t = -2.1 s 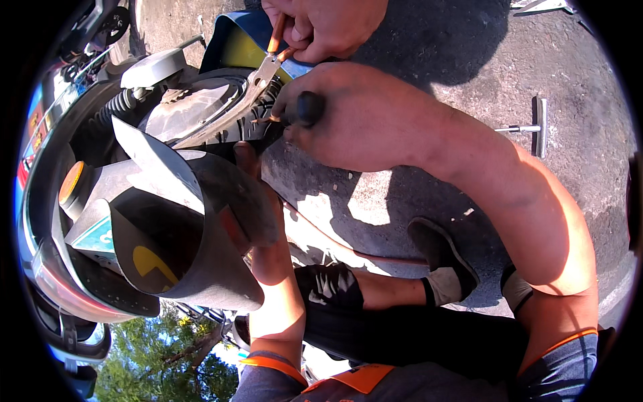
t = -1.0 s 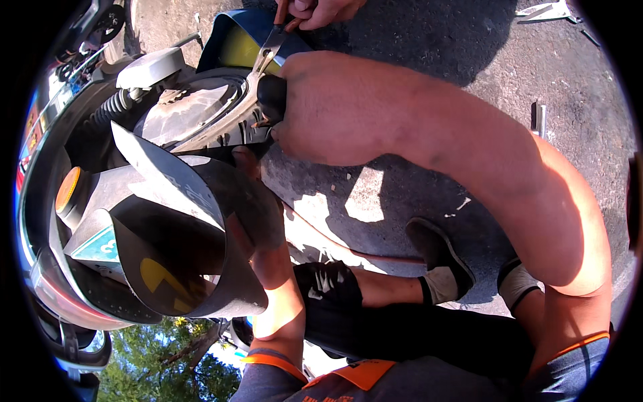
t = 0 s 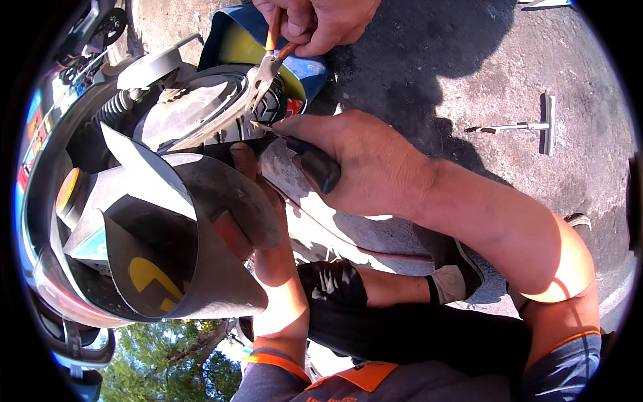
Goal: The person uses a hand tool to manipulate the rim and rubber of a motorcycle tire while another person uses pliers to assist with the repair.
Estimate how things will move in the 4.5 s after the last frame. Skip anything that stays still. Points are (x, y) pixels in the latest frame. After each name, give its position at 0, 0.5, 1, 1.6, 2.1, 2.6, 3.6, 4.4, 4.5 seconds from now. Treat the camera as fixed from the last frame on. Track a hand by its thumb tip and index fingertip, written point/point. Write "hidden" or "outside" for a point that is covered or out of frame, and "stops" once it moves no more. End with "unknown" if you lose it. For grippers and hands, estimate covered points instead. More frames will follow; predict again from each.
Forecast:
black T-handle tire repair tool: (305, 156) (285, 180) (282, 200) (321, 150) (301, 177) (302, 87) (212, 51) (316, 119) (312, 113)
left hand: (228, 154)/(247, 138) (233, 152)/(265, 136) (233, 149)/(265, 150) (228, 149)/(242, 127) (239, 144)/(272, 132) (217, 141)/(249, 125) (242, 143)/(224, 139) (245, 150)/(225, 142) (241, 149)/(227, 139)
right hand: (300, 168)/(284, 132) (295, 196)/(285, 137) (292, 192)/(276, 135) (308, 168)/(284, 125) (298, 171)/(279, 132) (298, 126)/(303, 114) (275, 70)/(276, 49) (316, 136)/(315, 109) (318, 128)/(314, 105)

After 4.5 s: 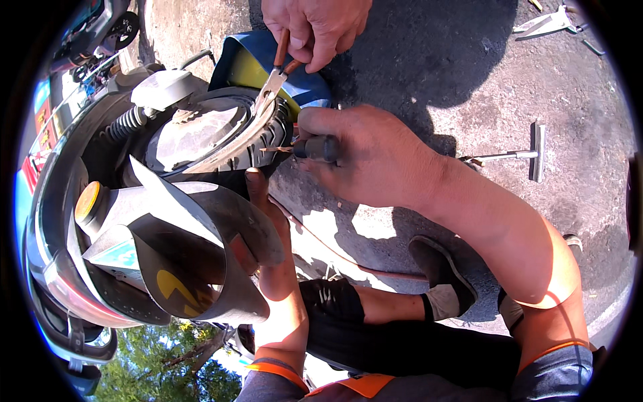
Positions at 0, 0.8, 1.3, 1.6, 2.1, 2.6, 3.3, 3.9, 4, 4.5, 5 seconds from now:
black T-handle tire repair tool: (311, 149) (307, 196) (297, 202) (307, 193) (311, 150) (328, 134) (317, 138) (262, 121) (232, 94) (316, 160) (295, 91)
left hand: (247, 173)/(234, 162) (247, 170)/(267, 154) (221, 169)/(252, 156) (231, 176)/(248, 162) (239, 175)/(238, 160) (247, 184)/(238, 174) (247, 177)/(247, 166) (244, 181)/(234, 170) (246, 179)/(234, 167) (247, 183)/(237, 174) (242, 173)/(248, 174)
right hand: (317, 163)/(314, 141) (301, 206)/(307, 181) (292, 213)/(298, 187) (303, 206)/(308, 178) (319, 166)/(313, 143) (307, 154)/(322, 163) (309, 163)/(317, 145) (300, 134)/(293, 123) (286, 108)/(294, 100) (309, 178)/(311, 155) (301, 135)/(323, 129)

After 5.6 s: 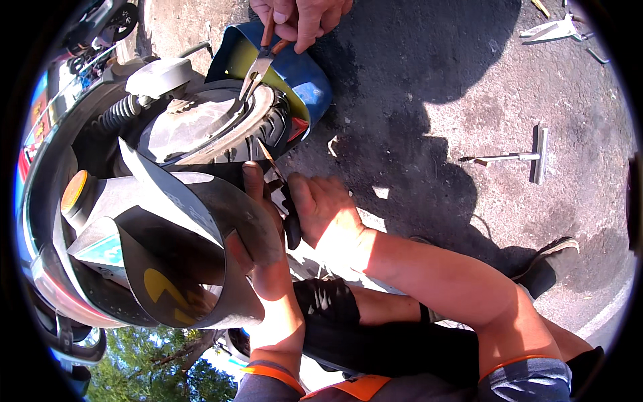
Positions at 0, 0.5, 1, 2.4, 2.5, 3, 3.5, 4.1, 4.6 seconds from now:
black T-handle tire repair tool: (287, 201) (299, 127) (294, 204) (292, 110) (300, 75) (201, 94) (329, 114) (218, 111) (251, 105)
left hand: (252, 170)/(244, 167) (241, 173)/(239, 166) (244, 168)/(245, 165) (242, 168)/(239, 171) (242, 164)/(244, 168) (252, 167)/(231, 163) (236, 170)/(242, 174) (235, 171)/(248, 169) (245, 178)/(233, 169)
right hand: (297, 206)/(295, 181) (306, 157)/(306, 142) (297, 217)/(292, 176) (304, 147)/(313, 123) (299, 116)/(309, 94) (273, 108)/(269, 82) (310, 138)/(317, 119) (294, 118)/(277, 111) (302, 123)/(286, 106)

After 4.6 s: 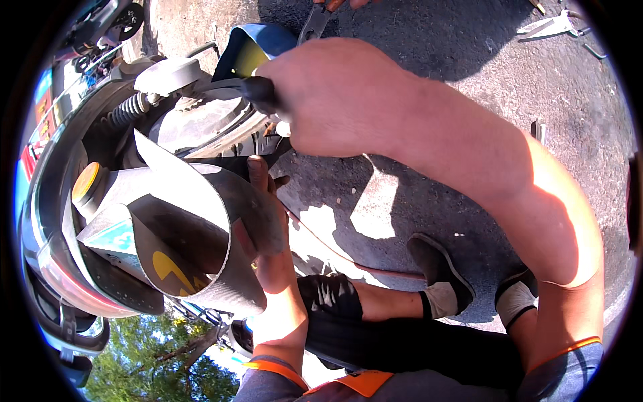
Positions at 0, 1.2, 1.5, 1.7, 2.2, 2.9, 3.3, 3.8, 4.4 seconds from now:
black T-handle tire repair tool: (261, 97) (313, 100) (316, 54) (326, 53) (326, 127) (335, 118) (291, 115) (336, 119) (298, 194)
left hand: (253, 170)/(241, 161) (250, 158)/(253, 156) (241, 163)/(255, 168) (250, 155)/(257, 157) (253, 161)/(247, 156) (254, 164)/(255, 168) (246, 162)/(255, 171) (247, 164)/(250, 169) (255, 160)/(265, 160)
right hand: (312, 116)/(296, 100) (312, 125)/(319, 111) (294, 103)/(314, 101) (312, 88)/(331, 86) (321, 143)/(332, 137) (324, 147)/(335, 137) (320, 125)/(310, 112) (307, 147)/(320, 142) (322, 182)/(320, 158)

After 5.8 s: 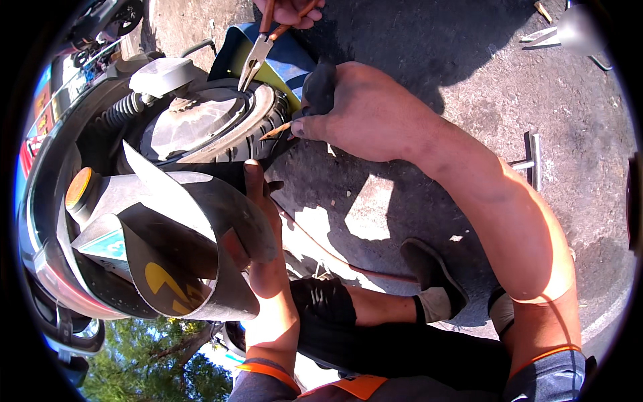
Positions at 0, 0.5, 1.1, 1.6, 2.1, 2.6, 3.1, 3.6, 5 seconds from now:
black T-handle tire repair tool: (313, 100) (284, 145) (316, 175) (278, 84) (263, 99) (333, 127) (328, 157) (183, 119) (316, 123)
left hand: (247, 173)/(254, 181) (235, 173)/(251, 176) (250, 166)/(236, 163) (242, 167)/(239, 168) (240, 166)/(249, 173) (239, 165)/(248, 169) (242, 163)/(254, 164) (245, 165)/(245, 156) (249, 179)/(237, 188)
right hand: (301, 130)/(326, 117) (310, 138)/(301, 125) (298, 182)/(306, 168) (305, 104)/(309, 87) (295, 120)/(305, 108) (312, 130)/(321, 144) (314, 145)/(315, 153) (264, 124)/(271, 100) (300, 144)/(319, 126)

